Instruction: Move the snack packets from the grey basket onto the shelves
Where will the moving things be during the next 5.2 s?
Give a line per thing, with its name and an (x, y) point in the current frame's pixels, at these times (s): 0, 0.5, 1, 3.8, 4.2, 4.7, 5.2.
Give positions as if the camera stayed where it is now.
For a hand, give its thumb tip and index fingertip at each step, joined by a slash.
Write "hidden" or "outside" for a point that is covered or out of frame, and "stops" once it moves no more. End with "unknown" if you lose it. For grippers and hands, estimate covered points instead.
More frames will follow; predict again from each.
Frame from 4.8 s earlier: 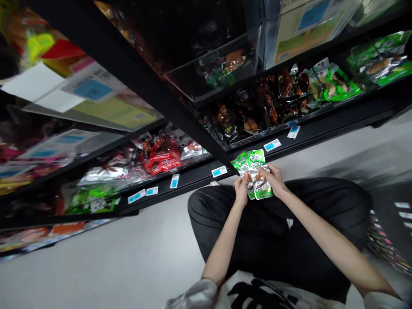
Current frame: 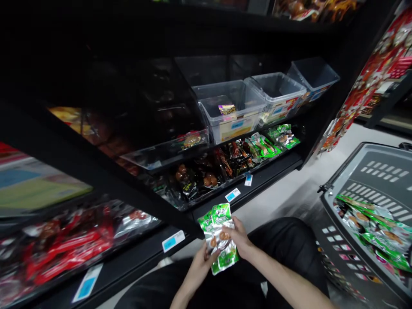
green and silver snack packet: (222, 238) (215, 237) (214, 232) (277, 144) stops
green and silver snack packet: (214, 238) (207, 240) (207, 236) (213, 248) (205, 240) (209, 221) (212, 220)
left hand: (219, 247)/(219, 236) (212, 242)/(211, 235) (209, 240)/(208, 233) (214, 239)/(219, 240) (205, 240)/(208, 250) (214, 245)/(210, 235) (209, 242)/(207, 241)
right hand: (222, 228)/(225, 222) (216, 238)/(218, 226) (215, 237)/(217, 229) (276, 157)/(280, 153) (227, 227)/(229, 230) (218, 231)/(220, 229) (216, 237)/(221, 230)

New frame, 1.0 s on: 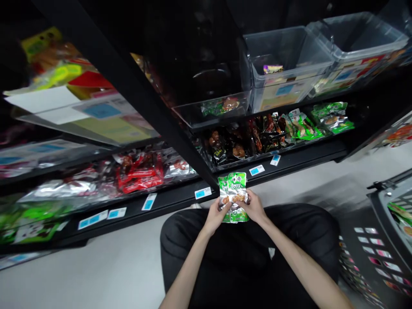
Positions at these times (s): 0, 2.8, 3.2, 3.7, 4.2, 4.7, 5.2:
green and silver snack packet: (236, 197) (324, 126) stops
green and silver snack packet: (230, 198) (233, 209) (228, 201) (233, 187) (236, 188) (234, 191) (236, 196)
left hand: (231, 202)/(230, 196) (235, 202)/(238, 205) (228, 201)/(229, 209) (235, 208)/(232, 198) (231, 203)/(229, 203) (230, 203)/(228, 202) (234, 206)/(230, 206)
right hand: (237, 202)/(239, 195) (317, 142)/(323, 139) (248, 197)/(249, 200) (239, 197)/(241, 196) (238, 201)/(242, 198) (236, 206)/(240, 201) (234, 206)/(238, 198)

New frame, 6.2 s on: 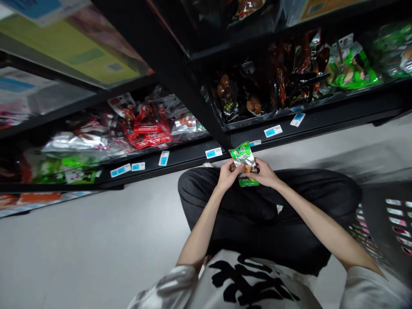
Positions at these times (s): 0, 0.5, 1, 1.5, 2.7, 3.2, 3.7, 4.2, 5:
green and silver snack packet: (245, 163) (244, 165) (242, 158) (245, 165) (244, 171) (247, 171) (247, 171) (246, 167) (250, 164)
left hand: (245, 165)/(243, 162) (244, 166)/(242, 164) (242, 163)/(227, 150) (238, 165)/(239, 157) (238, 162)/(239, 168) (238, 163)/(240, 166) (239, 165)/(240, 166) (241, 167)/(241, 163) (247, 177)/(243, 158)
right hand: (245, 175)/(246, 164) (245, 175)/(248, 168) (248, 168)/(254, 166) (245, 173)/(246, 170) (248, 166)/(246, 168) (250, 164)/(249, 167) (250, 163)/(249, 165) (246, 168)/(246, 163) (249, 167)/(251, 159)

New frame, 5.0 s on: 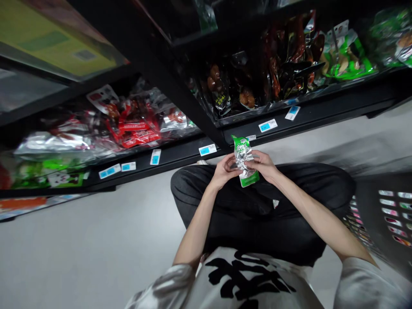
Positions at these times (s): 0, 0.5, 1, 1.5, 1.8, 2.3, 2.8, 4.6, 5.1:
green and silver snack packet: (245, 160) (244, 158) (245, 159) (244, 159) (244, 158) (238, 160) (238, 161) outside (406, 40)
left hand: (242, 173)/(238, 154) (240, 166)/(238, 156) (242, 169)/(239, 155) (241, 168)/(239, 155) (240, 166)/(237, 154) (244, 168)/(241, 158) (242, 165)/(238, 160) unknown
right hand: (244, 164)/(246, 155) (244, 163)/(246, 156) (245, 162)/(246, 157) (245, 162)/(246, 157) (245, 162)/(246, 157) (242, 160)/(242, 157) (245, 158)/(249, 156) outside (411, 65)/outside

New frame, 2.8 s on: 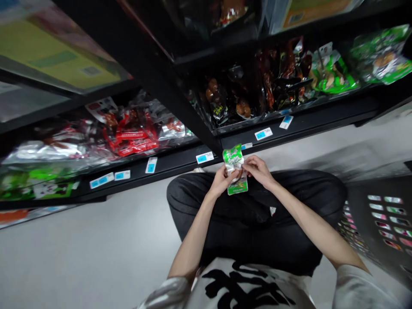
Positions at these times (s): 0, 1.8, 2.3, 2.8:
green and silver snack packet: (235, 169) (406, 80) (378, 63) (376, 63)
right hand: (242, 166)/(245, 164) (405, 78)/outside (386, 83)/(398, 73) (363, 103)/(379, 89)

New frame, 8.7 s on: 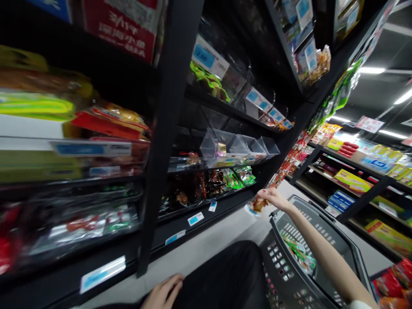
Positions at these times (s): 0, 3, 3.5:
clear packet of brown snack: (257, 205) hidden (238, 209)

